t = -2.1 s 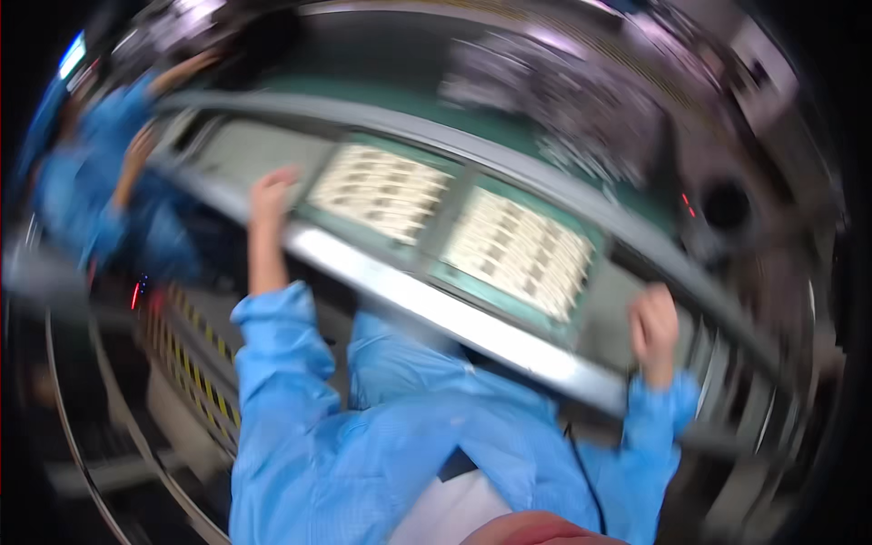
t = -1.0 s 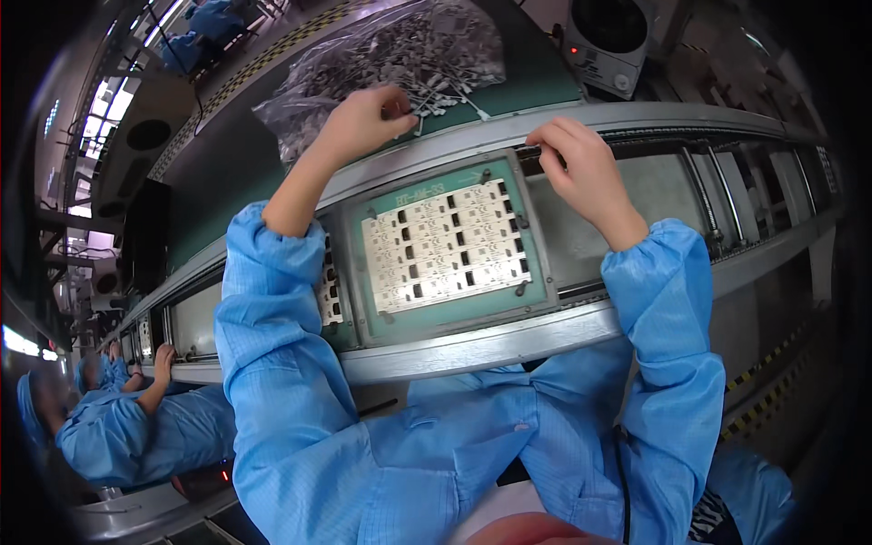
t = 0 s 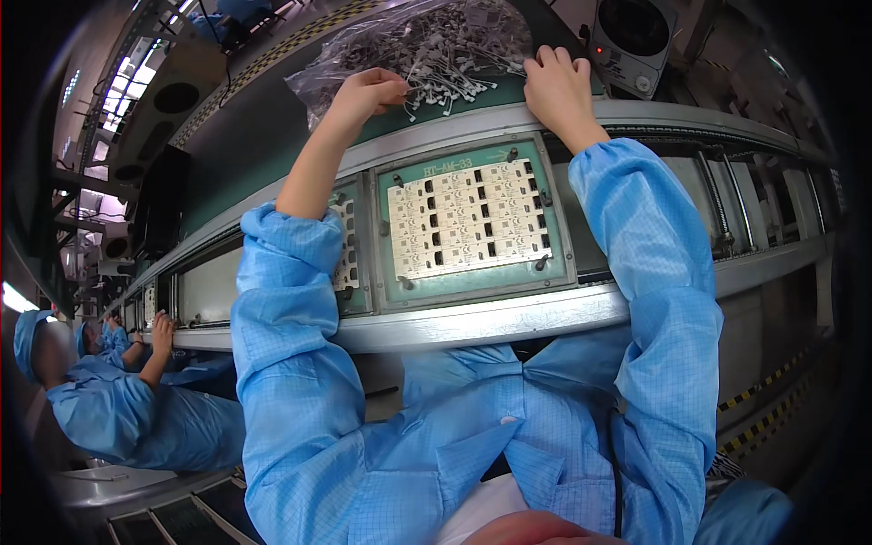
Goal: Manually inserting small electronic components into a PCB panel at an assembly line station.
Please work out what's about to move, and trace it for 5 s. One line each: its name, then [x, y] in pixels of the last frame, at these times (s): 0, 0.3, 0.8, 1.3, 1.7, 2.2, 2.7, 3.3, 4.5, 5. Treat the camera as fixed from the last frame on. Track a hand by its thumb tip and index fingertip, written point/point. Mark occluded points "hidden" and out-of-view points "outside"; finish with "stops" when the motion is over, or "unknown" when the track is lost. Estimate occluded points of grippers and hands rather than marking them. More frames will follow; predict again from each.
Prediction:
short wire with white connectors: hidden [409, 96] [322, 111] [374, 159] [383, 165] stops
short wire with white connectors: [516, 81] [524, 75] [489, 93] [437, 130] [450, 117] [436, 126] [433, 128] [422, 155] stops
left hand: [403, 89]/[402, 88] [421, 82]/[419, 77] [337, 136]/[336, 129] [395, 192]/[397, 189] [391, 200]/[390, 195] [382, 215]/[389, 203] [404, 111]/[407, 109] [398, 101]/[398, 95] [393, 208]/[391, 205] [387, 217]/[386, 213]
right hand: [537, 80]/[534, 73] [535, 76]/[535, 71] [493, 106]/[484, 91] [453, 151]/[453, 116] [473, 147]/[475, 132] [476, 139]/[465, 126] [464, 142]/[463, 135] [455, 177]/[458, 172] [553, 73]/[532, 60] [538, 106]/[539, 92]

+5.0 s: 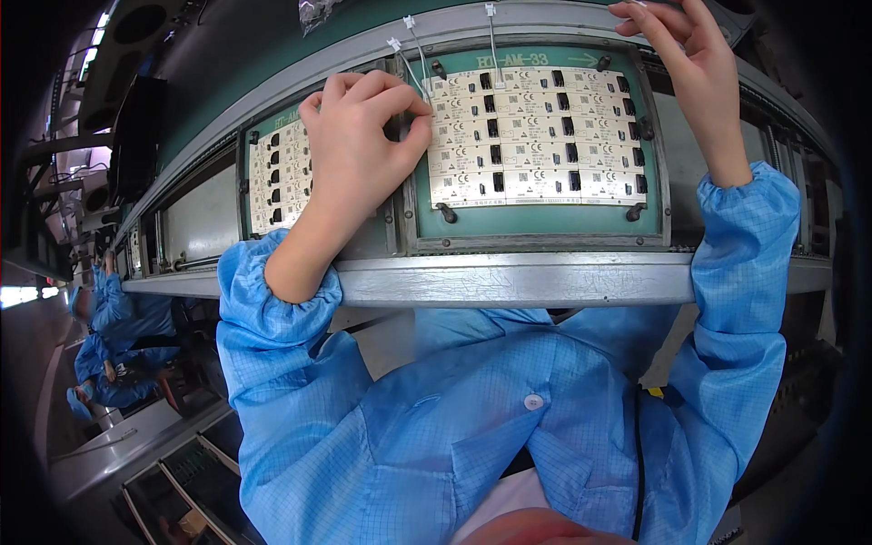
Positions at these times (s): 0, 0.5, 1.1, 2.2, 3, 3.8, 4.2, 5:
short wire with white connectors: [410, 71] [417, 68] [418, 87] stops
short wire with white connectors: hidden outside [569, 1] [566, 33] [571, 43] stops
short wire with white connectors: hidden hidden hidden [417, 55] [432, 84] [424, 92] [421, 101] [421, 101]
short wire with white connectors: hidden hidden hidden hidden hidden hidden [604, 24] [570, 63]
left hand: [418, 119]/[418, 114] [424, 134]/[423, 123] outside [429, 95]/[433, 85] [445, 134]/[441, 131] [435, 172]/[449, 155] outside outside
right hand: [640, 18]/[642, 4] [643, 13]/[641, 5] [604, 31]/[603, 19] [599, 84]/[593, 76] outside outside [608, 55]/[610, 49] [590, 92]/[580, 80]

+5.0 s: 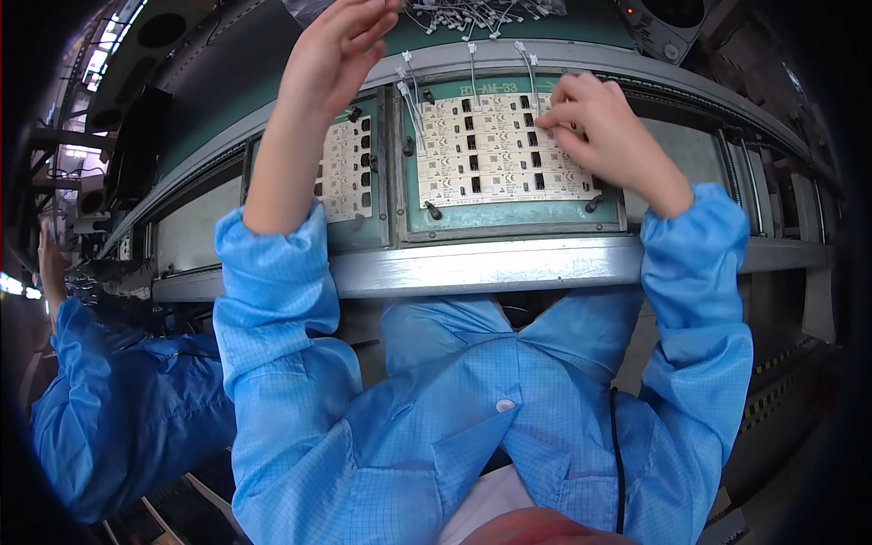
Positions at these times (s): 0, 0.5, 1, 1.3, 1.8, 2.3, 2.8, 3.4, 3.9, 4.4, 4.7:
short wire with white connectors: hidden hidden hidden hidden hidden [561, 69] [534, 102] [533, 99] [538, 107] stops
short wire with white connectors: hidden hidden hidden hidden hidden hidden hidden hidden [377, 29] [441, 120] [431, 125]
left hand: [360, 12]/outside [475, 119]/[475, 114] [466, 127]/[467, 124] [468, 127]/[470, 124] [474, 129]/[473, 124] [453, 42]/[466, 30] outside outside [358, 44]/[363, 37] [428, 169]/[426, 164] [422, 174]/[422, 169]
right hand: [553, 113]/[545, 105] [495, 20]/[495, 18] outside outside [584, 12]/[577, 10] [574, 100]/[571, 91] [557, 145]/[560, 139] [552, 113]/[543, 104] [483, 5]/[479, 0] outside [540, 5]/[534, 1]

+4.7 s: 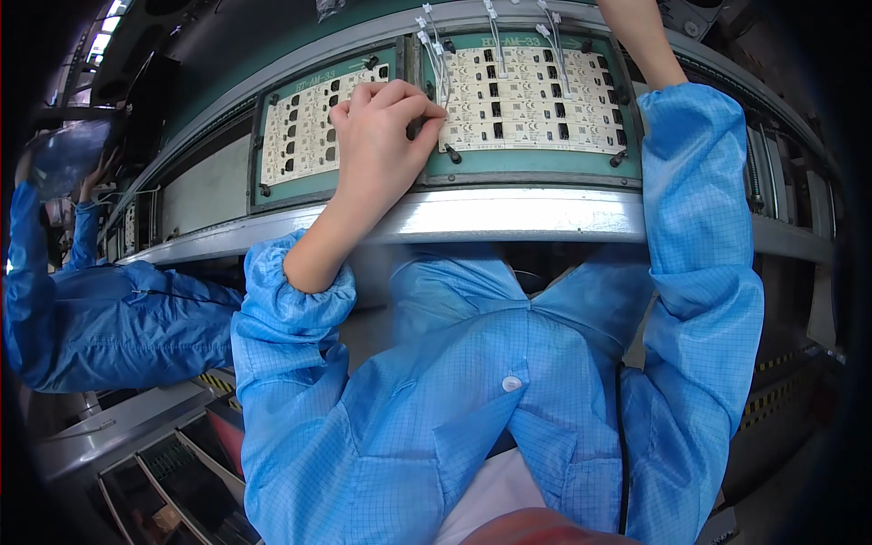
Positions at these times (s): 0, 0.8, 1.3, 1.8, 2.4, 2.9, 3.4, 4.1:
short wire with white connectors: hidden outside [501, 42] [510, 55] [505, 60] [506, 72] stops
short wire with white connectors: hidden hidden hidden hidden [358, 48] [427, 74] [446, 106] [450, 104]
left hand: [436, 124]/[436, 118] [435, 161]/[447, 127] [422, 6]/outside outside [392, 74]/[387, 69] [432, 115]/[427, 106] [432, 141]/[430, 137] [431, 155]/[438, 149]
right hand: outside [594, 22]/[580, 9] [517, 73]/[513, 65] [515, 93]/[516, 86] [532, 108]/[519, 100] outside outside [596, 9]/[598, 8]

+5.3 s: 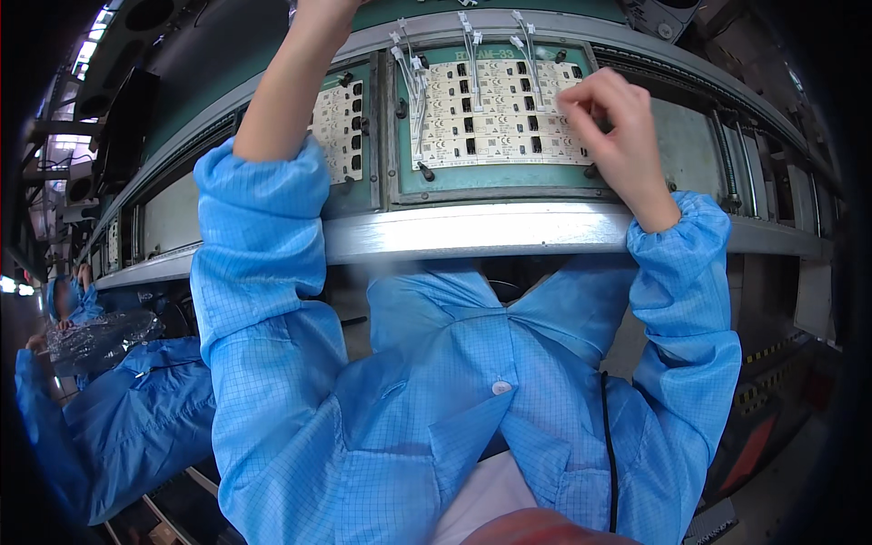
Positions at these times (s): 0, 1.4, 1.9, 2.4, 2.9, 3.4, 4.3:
short wire with white connectors: [559, 75] [548, 93] stops
short wire with white connectors: hidden [482, 46] [445, 19] [492, 74] [490, 86] [493, 87] [491, 98]
left hand: outside [487, 69]/[480, 57] [444, 48]/[428, 45] [486, 124]/[481, 118] [472, 128]/[473, 126] [471, 132]/[473, 128] outside
right hand: [560, 117]/[564, 113] [636, 127]/[639, 115] [615, 119]/[616, 122] outside outside outside [597, 102]/[594, 86]

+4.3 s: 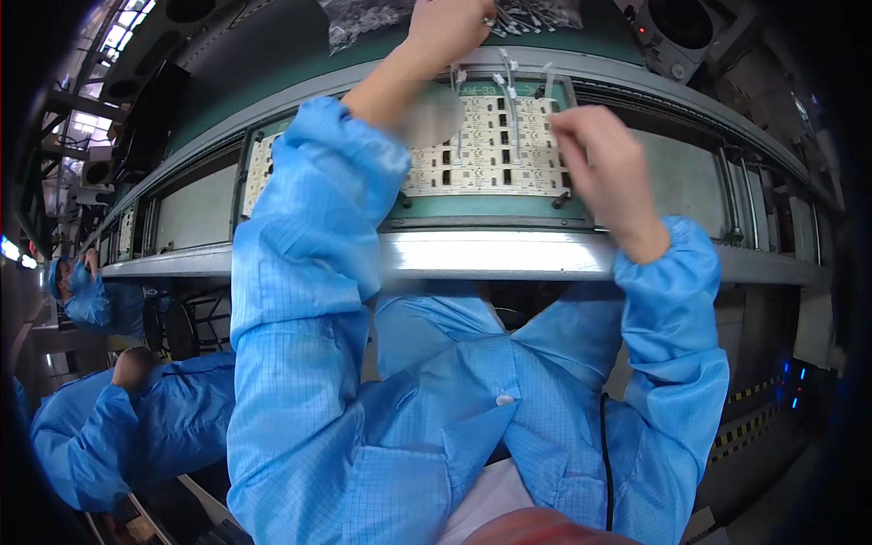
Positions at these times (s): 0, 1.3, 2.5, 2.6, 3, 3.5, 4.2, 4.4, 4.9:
short wire with white connectors: [549, 90] [520, 146] stops
short wire with white connectors: hidden [430, 100] [451, 136] [459, 166] stops
left hand: [481, 23]/[478, 20] [448, 141]/[451, 136] [450, 201]/[452, 187] [463, 189]/[457, 174] [519, 87]/[510, 64] [523, 79]/[521, 73] [517, 78]/[512, 77] [520, 78]/[518, 77] [505, 72]/[494, 61]
right hand: [564, 130]/[560, 114] [548, 176]/[536, 164] [569, 85]/[561, 76] [556, 64]/[540, 50] [534, 61]/[525, 61] [552, 69]/[554, 65] [560, 75]/[557, 67] [560, 74]/[557, 67] [559, 78]/[550, 75]

